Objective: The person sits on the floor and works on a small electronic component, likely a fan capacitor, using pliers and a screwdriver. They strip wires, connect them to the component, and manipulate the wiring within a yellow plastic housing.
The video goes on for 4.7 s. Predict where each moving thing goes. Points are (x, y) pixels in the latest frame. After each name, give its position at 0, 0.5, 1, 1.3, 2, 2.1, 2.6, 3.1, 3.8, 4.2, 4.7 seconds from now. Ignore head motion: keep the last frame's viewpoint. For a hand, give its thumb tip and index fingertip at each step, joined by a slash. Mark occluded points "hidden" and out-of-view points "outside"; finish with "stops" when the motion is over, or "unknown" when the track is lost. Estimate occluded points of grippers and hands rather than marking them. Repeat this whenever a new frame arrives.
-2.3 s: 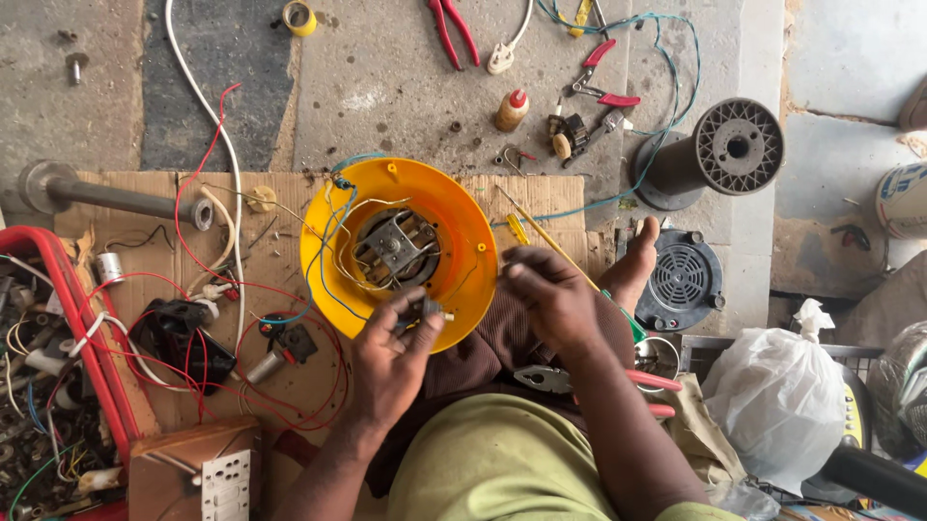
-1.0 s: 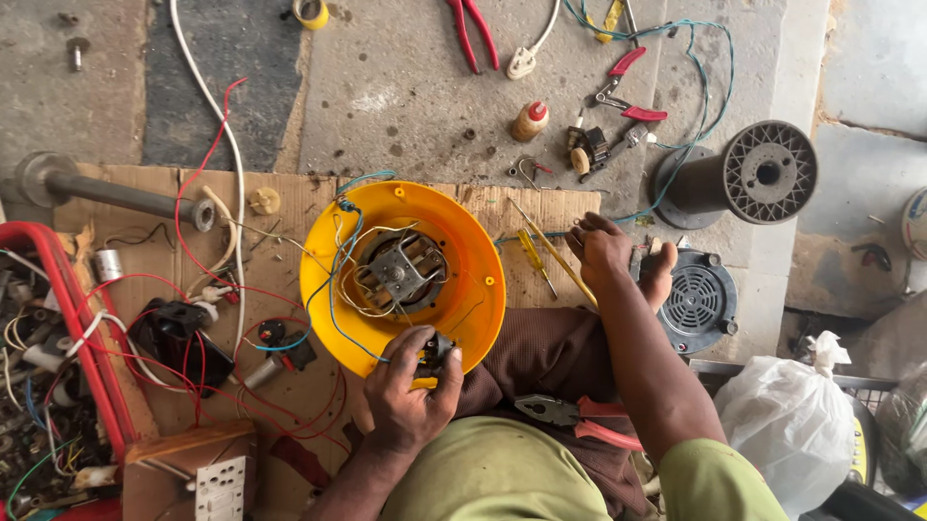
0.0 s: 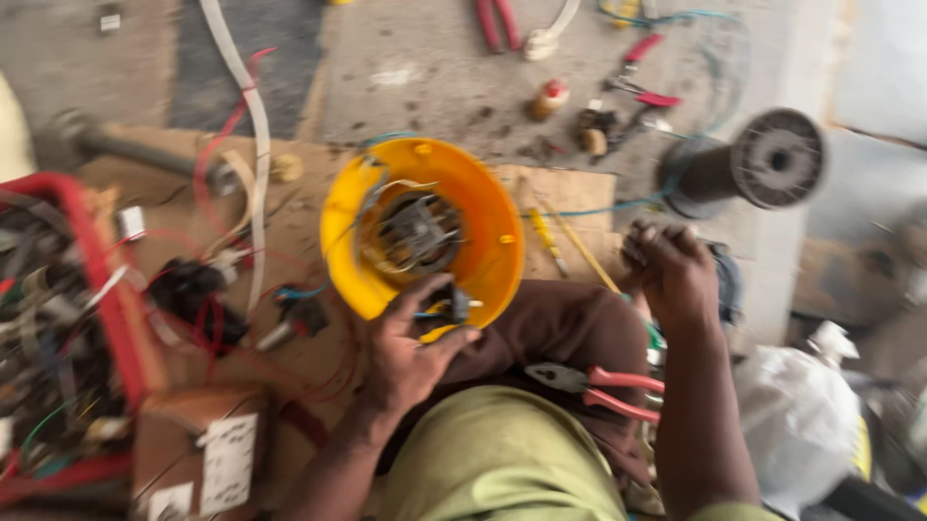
black rotary switch: (449, 305) (484, 335) (441, 284) (434, 269) (422, 296) (423, 295) (426, 304) (449, 293) (490, 285) (490, 296) (494, 292)
yellow plastic housing with motor: (422, 236) (413, 238) (409, 231) (404, 228) (392, 250) (393, 251) (385, 259) (400, 256) (409, 236) stops
blue motor lead wire: (347, 247) (347, 247) (347, 247) (347, 247) hidden hidden hidden hidden (375, 224) (379, 224) (389, 225)
left hand: (474, 332)/(449, 279) (470, 358)/(452, 283) (457, 297)/(424, 258) (454, 284)/(405, 247) (440, 302)/(377, 257) (448, 307)/(386, 260) (449, 307)/(396, 267) (483, 296)/(461, 281) (455, 301)/(449, 278) (465, 307)/(466, 293) (473, 312)/(469, 304)
right hand: (648, 235)/(651, 234) (491, 366)/(480, 309) (611, 196)/(613, 189) (605, 208)/(611, 204) (616, 210)/(612, 196) (593, 217)/(596, 204) (432, 285)/(415, 265) (510, 298)/(494, 245) (498, 316)/(501, 268) (495, 330)/(504, 271) (495, 317)/(509, 304)

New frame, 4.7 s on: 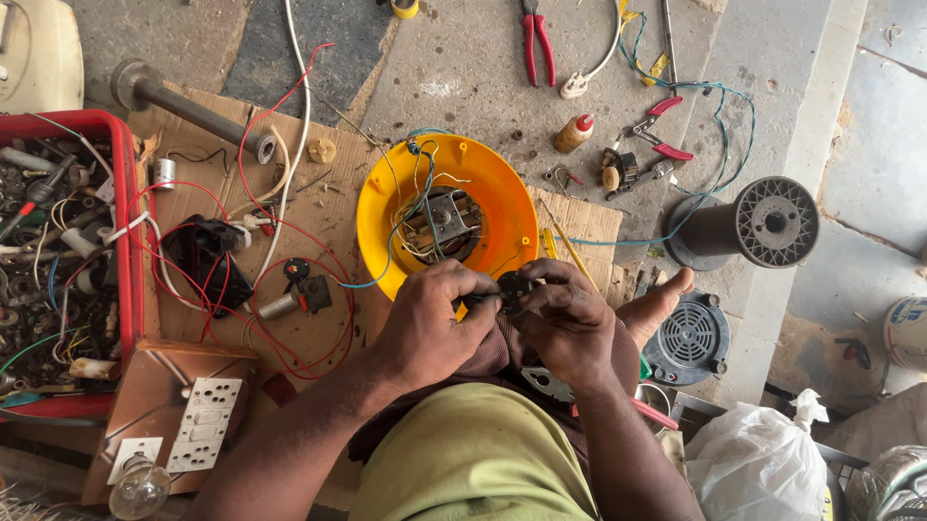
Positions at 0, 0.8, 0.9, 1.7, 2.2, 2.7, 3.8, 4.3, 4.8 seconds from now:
black rotary switch: (514, 291) (499, 307) (495, 307) (509, 306) (510, 300) (500, 296) (504, 267) (500, 266) (560, 268)
left hand: (493, 303)/(490, 296) (476, 305)/(476, 294) (475, 307)/(472, 297) (486, 310)/(491, 299) (485, 301)/(484, 293) (468, 289)/(468, 285) (490, 290)/(485, 289) (484, 280)/(492, 279) (449, 292)/(445, 291)
right hand: (509, 317)/(526, 305) (513, 275)/(487, 318) (516, 297)/(501, 276) (532, 276)/(502, 289) (531, 310)/(511, 274) (506, 318)/(502, 269) (536, 229)/(508, 240) (522, 247)/(492, 235) (688, 173)/(658, 182)

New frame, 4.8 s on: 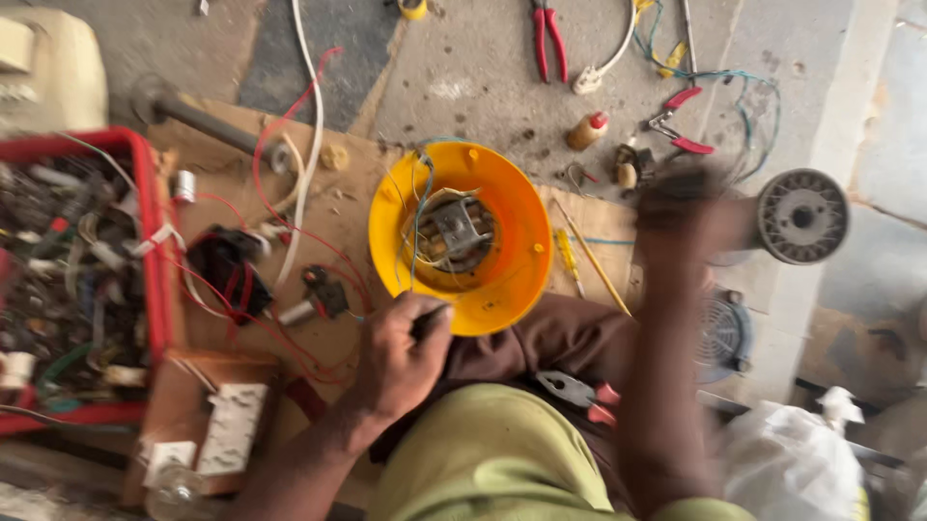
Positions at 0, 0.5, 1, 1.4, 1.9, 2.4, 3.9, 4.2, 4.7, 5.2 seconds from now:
black rotary switch: (570, 272) (603, 271) (604, 249) (604, 232) (604, 210) stops
blue motor lead wire: (417, 229) (399, 202) (427, 206) hidden hidden hidden (454, 199) hidden hidden hidden
left hand: (454, 303)/(450, 302) (381, 255)/(383, 239) (434, 251)/(441, 241) (464, 284)/(492, 264) (507, 290)/(509, 279) (515, 280)/(517, 276) (533, 259)/(535, 251) (540, 259)/(551, 232) (509, 233)/(524, 223) (477, 231)/(488, 220)
right hand: (693, 173)/(663, 183) (613, 236)/(612, 244) (590, 242)/(595, 193) (518, 274)/(516, 269) (533, 262)/(530, 271) (548, 304)/(548, 235) (575, 273)/(588, 232) (578, 257)/(584, 244) (577, 255)/(588, 255) (610, 236)/(592, 244)

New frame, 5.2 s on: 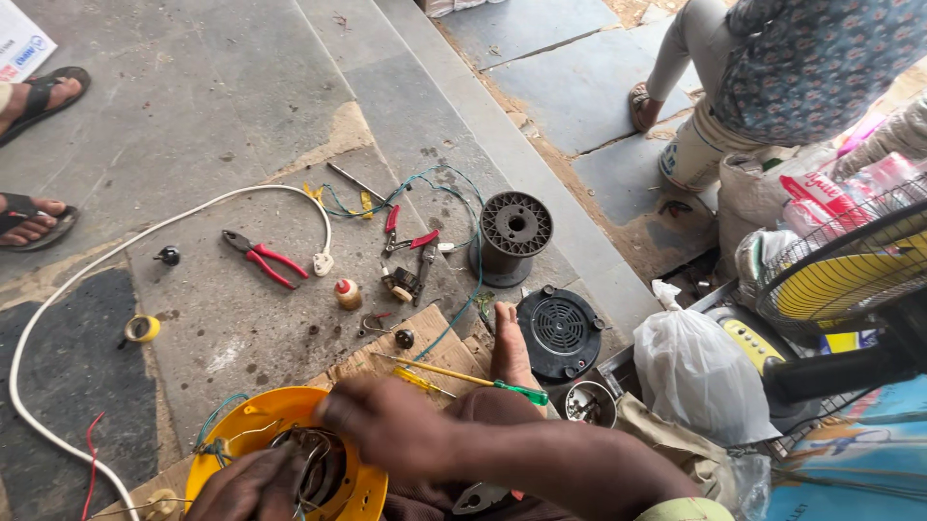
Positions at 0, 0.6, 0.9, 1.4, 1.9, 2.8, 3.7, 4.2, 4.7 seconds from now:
blue motor lead wire: hidden hidden (264, 505) (265, 465) (265, 437) (315, 426) (303, 464) (244, 516) (269, 496)
left hand: (284, 463)/(288, 445) (284, 499)/(274, 487) (250, 500)/(239, 475) (273, 474)/(277, 454) (351, 497)/(336, 488) outside (256, 488)/(279, 481) outside outside/(260, 503)
right hand: (326, 404)/(333, 412) (276, 511)/(269, 503) (299, 483)/(286, 470) (391, 437)/(378, 422) (399, 435)/(390, 433) (401, 461)/(396, 467) (382, 513)/(375, 514) outside outside

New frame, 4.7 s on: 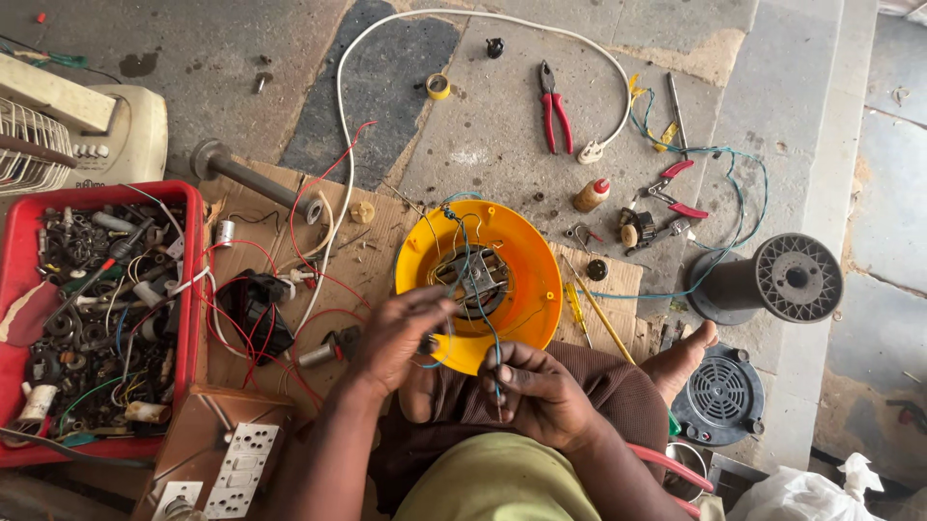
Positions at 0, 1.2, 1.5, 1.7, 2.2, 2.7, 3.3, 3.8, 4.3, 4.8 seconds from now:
round black rotary switch with red dots: (427, 343) (466, 315) (481, 309) (419, 329) (446, 331) (452, 332) (439, 321) (443, 318) (431, 315) (434, 314)
blue motor lead wire: (479, 300) hidden hidden (510, 283) (516, 271) (518, 273) (518, 272) (529, 263) (521, 258) (491, 272)
left hand: (445, 305)/(453, 295) (466, 294)/(482, 293) (505, 315)/(505, 309) (412, 299)/(420, 300) (431, 321)/(455, 310) (437, 330)/(463, 311) (427, 336)/(446, 301) (439, 350)/(431, 309) (449, 347)/(427, 303) (453, 346)/(428, 306)
right hand: (507, 373)/(493, 365) (514, 397)/(506, 395) (502, 385)/(491, 375) (535, 349)/(526, 337) (535, 335)/(529, 321) (537, 337)/(531, 325) (538, 341)/(532, 329) (557, 330)/(549, 312) (523, 323)/(521, 308) (479, 339)/(481, 334)

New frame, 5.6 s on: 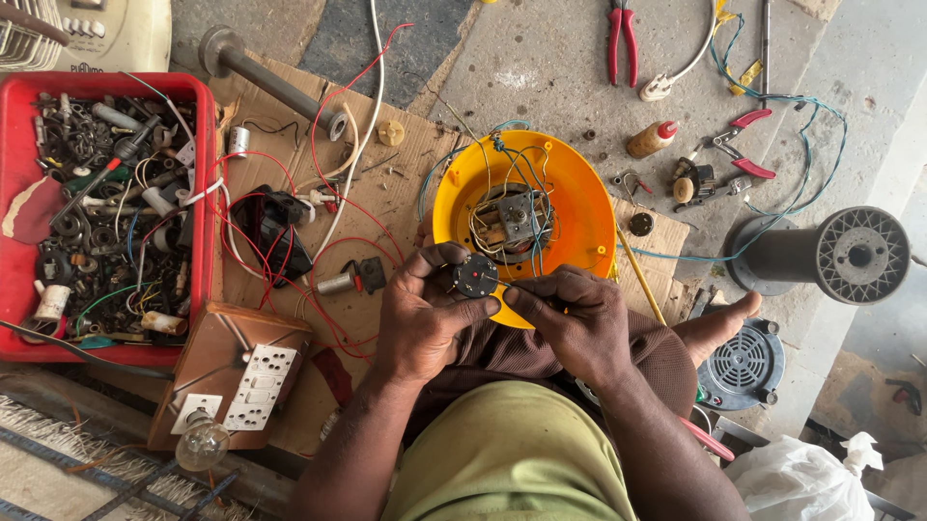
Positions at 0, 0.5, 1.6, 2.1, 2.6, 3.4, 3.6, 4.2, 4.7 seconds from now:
round black rotary switch with red dots: (475, 276) (483, 284) hidden hidden hidden (498, 280) stops
blue motor lead wire: (536, 224) (533, 228) (526, 249) (545, 245) (548, 246) (559, 224) (562, 224) (559, 219) (547, 214)
left hand: (487, 306)/(465, 259) (500, 310)/(473, 271) (505, 301)/(511, 271) unknown
right hand: (513, 297)/(515, 293) (509, 305)/(511, 295) (489, 330)/(483, 321) (505, 316)/(493, 301) (502, 324)/(489, 309) (541, 305)/(532, 294) (540, 307)/(530, 291) (534, 299)/(530, 285) (529, 292)/(515, 286)

